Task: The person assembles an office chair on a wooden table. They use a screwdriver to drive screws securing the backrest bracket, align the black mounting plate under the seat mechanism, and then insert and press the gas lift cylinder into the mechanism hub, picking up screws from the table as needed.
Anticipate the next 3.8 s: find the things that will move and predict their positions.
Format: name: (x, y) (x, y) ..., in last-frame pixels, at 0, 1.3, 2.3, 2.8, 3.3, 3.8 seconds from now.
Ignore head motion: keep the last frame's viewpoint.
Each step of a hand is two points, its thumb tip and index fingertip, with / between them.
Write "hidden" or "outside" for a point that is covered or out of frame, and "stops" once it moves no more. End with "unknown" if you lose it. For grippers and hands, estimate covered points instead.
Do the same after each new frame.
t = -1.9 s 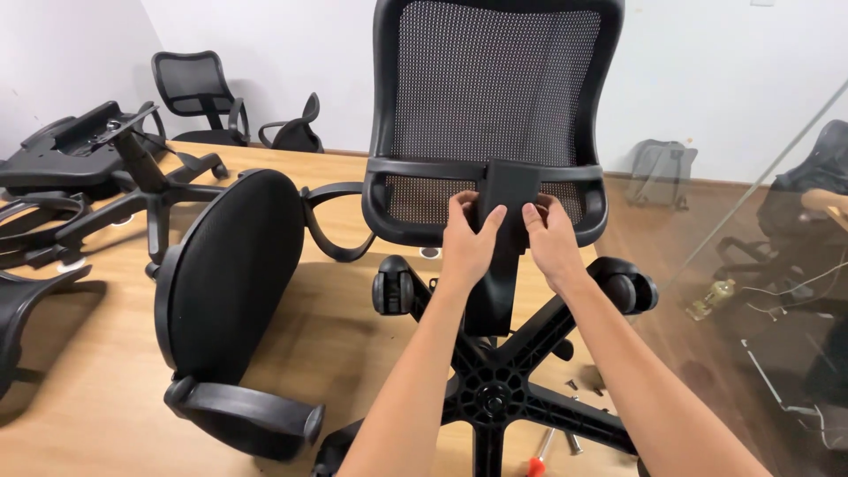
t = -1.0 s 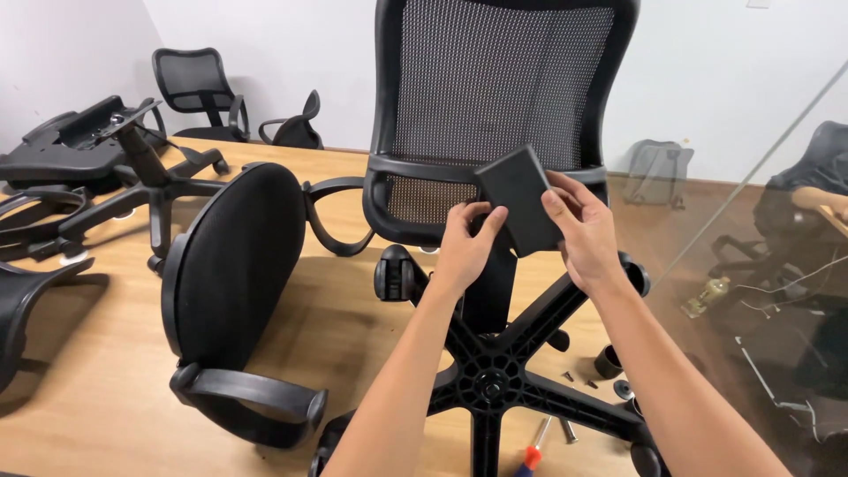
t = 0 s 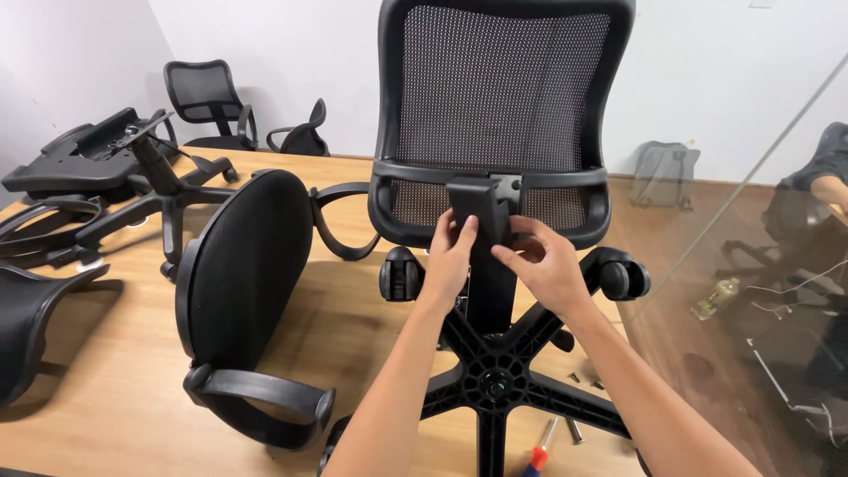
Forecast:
black plastic bracket cover: (480, 216) (505, 210) (497, 201) (498, 201) (500, 206) (499, 209)
left hand: (470, 218)/(467, 206) (492, 223)/(474, 203) (484, 182)/(480, 194) (486, 177)/(482, 194) (489, 184)/(480, 193) (495, 197)/(481, 193)
right hand: (496, 255)/(500, 224) (520, 207)/(516, 197) (508, 194)/(506, 195) (515, 187)/(511, 197) (513, 193)/(505, 197) (516, 199)/(507, 196)

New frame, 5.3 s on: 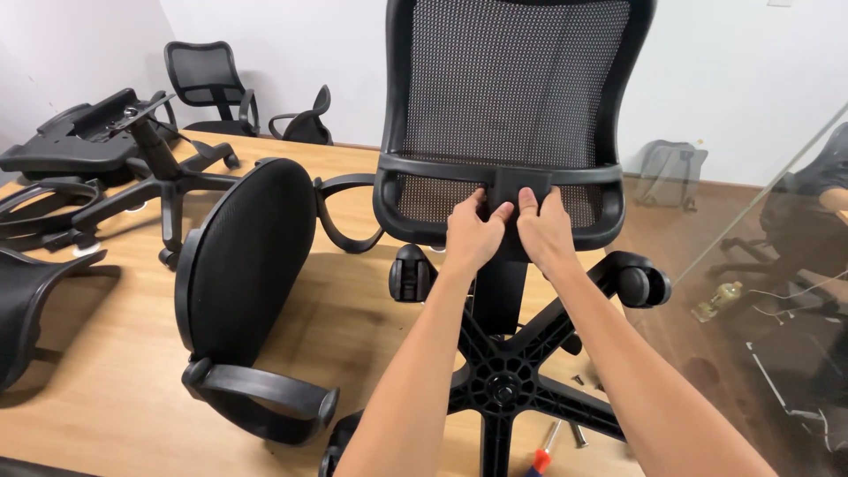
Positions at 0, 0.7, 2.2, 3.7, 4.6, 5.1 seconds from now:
left hand: (509, 206)/(490, 192) (516, 200)/(489, 187) (508, 200)/(483, 181) (510, 194)/(486, 188) (515, 219)/(490, 193) (506, 227)/(481, 197)

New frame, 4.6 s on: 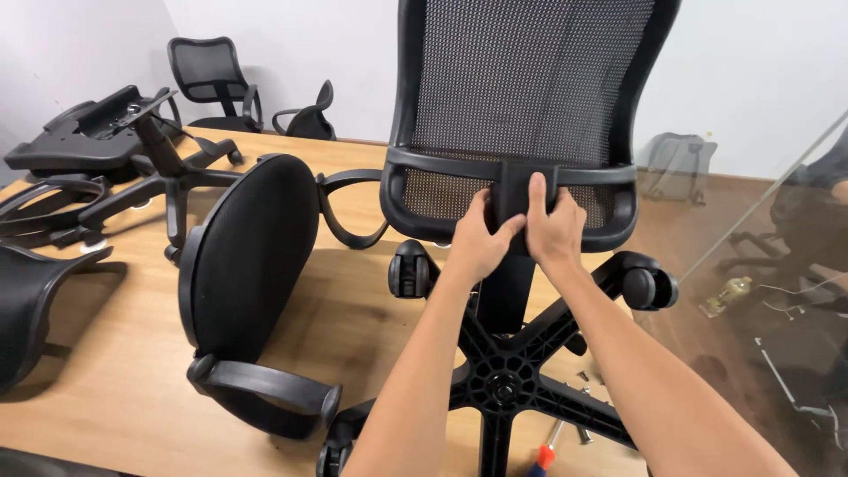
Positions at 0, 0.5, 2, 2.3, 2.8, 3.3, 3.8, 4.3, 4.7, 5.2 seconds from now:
black plastic bracket cover: (526, 203) (523, 207) (518, 196) (520, 190) (518, 161) (498, 144) (504, 144) (507, 166) (502, 178) (498, 184)
office chair frame with mesh backrest and wheeled base: (504, 298) (504, 298) (504, 298) (504, 298) (506, 255) (497, 224) (506, 215) (509, 224) stops
left hand: (521, 218)/(495, 192) (512, 227)/(486, 196) (509, 198)/(491, 197) (514, 188)/(486, 188) (490, 205)/(473, 218) (496, 207)/(487, 184) (502, 193)/(496, 174) (502, 192)/(497, 180) (498, 194)/(497, 187) (499, 192)/(500, 193)
right hand: (536, 177)/(537, 196) (544, 181)/(534, 193) (533, 182)/(524, 188) (521, 197)/(529, 186) (506, 176)/(535, 157) (490, 152)/(506, 144) (498, 146)/(508, 144) (515, 169)/(511, 172) (512, 181)/(513, 190) (512, 182)/(517, 181)

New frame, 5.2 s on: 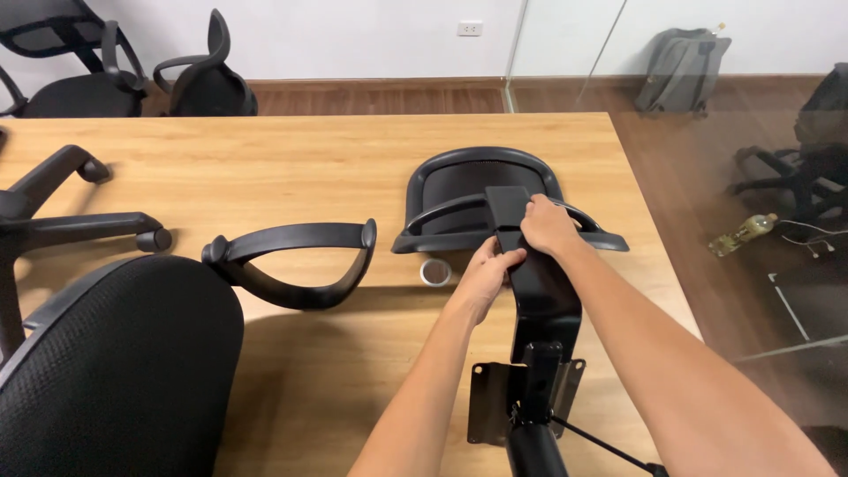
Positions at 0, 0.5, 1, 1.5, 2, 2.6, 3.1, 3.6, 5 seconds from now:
long silver bolt: outside outside outside hidden hidden hidden (847, 413) outside hidden
left hand: (524, 250)/(521, 240) (490, 246)/(492, 241) outside outside outside (712, 474)/(703, 453) outside outside (529, 368)/(509, 356)
right hand: (531, 206)/(535, 198) (552, 214)/(544, 212) (734, 281)/(724, 285) outside/(794, 450) outside outside (748, 433)/(733, 414) outside (519, 293)/(513, 288)

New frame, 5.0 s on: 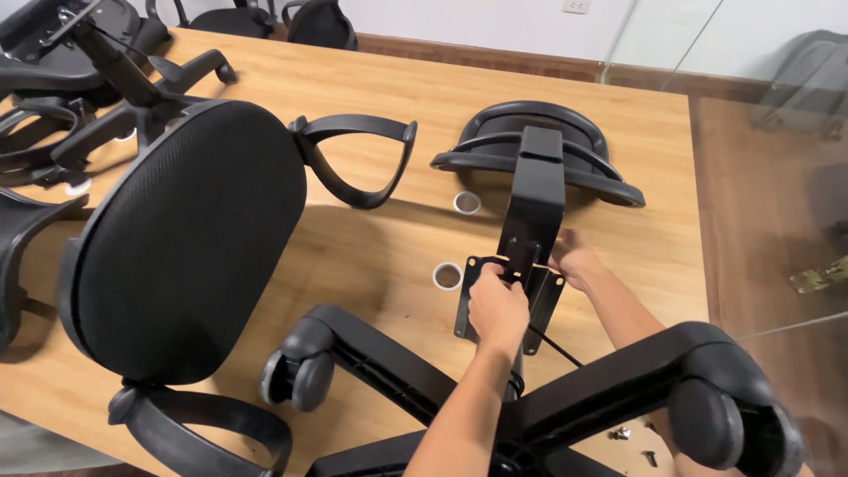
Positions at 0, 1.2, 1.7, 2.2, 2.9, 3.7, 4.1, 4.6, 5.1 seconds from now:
long silver bolt: hidden hidden (517, 290) (522, 301) (530, 319) stops
black cylindrical sleeve: outside outside outside outside outside outside (678, 321) (526, 313) (522, 343)
left hand: (517, 285)/(502, 272) (517, 288)/(508, 287) (517, 305)/(507, 292) (523, 278)/(508, 269) (668, 323)/(677, 319) (663, 355)/(668, 350) (672, 294)/(666, 295) (542, 316)/(511, 299) (500, 336)/(509, 313)
right hand: (538, 236)/(535, 233) (527, 260)/(513, 262) (547, 265)/(534, 249) (591, 253)/(575, 244) (758, 380)/(744, 365) (768, 469)/(774, 453) (692, 318)/(681, 307) (558, 281)/(550, 283) (535, 341)/(534, 333)

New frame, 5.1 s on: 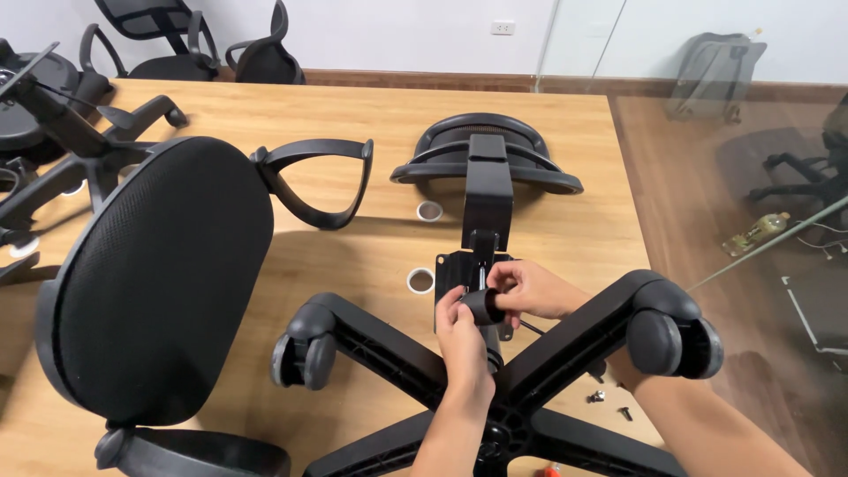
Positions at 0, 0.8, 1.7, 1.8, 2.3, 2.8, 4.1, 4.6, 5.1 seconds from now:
long silver bolt: (482, 280) (483, 280) (484, 301) (483, 299) (496, 294) (496, 294) hidden (482, 308) (484, 299)
black cylindrical sleeve: (482, 307) (485, 303) (486, 283) (485, 281) (485, 291) stops
metal coil spring: (720, 437) (720, 437) (720, 437) (720, 437) (720, 437) (720, 437) (556, 275) (501, 329) (495, 330)
left hand: (464, 306)/(469, 287) (464, 311)/(456, 307) (462, 292)/(482, 281) (462, 290)/(476, 279) (469, 265)/(469, 253) (639, 269)/(648, 280) (548, 263)/(535, 251) (460, 293)/(454, 283) (460, 304)/(472, 297)
right hand: (492, 304)/(491, 298) (493, 308)/(502, 297) (493, 301)/(495, 276) (498, 292)/(500, 273) (547, 288)/(552, 278) (669, 349)/(666, 325) (576, 284)/(577, 273) (509, 347)/(514, 326) (498, 368)/(504, 331)

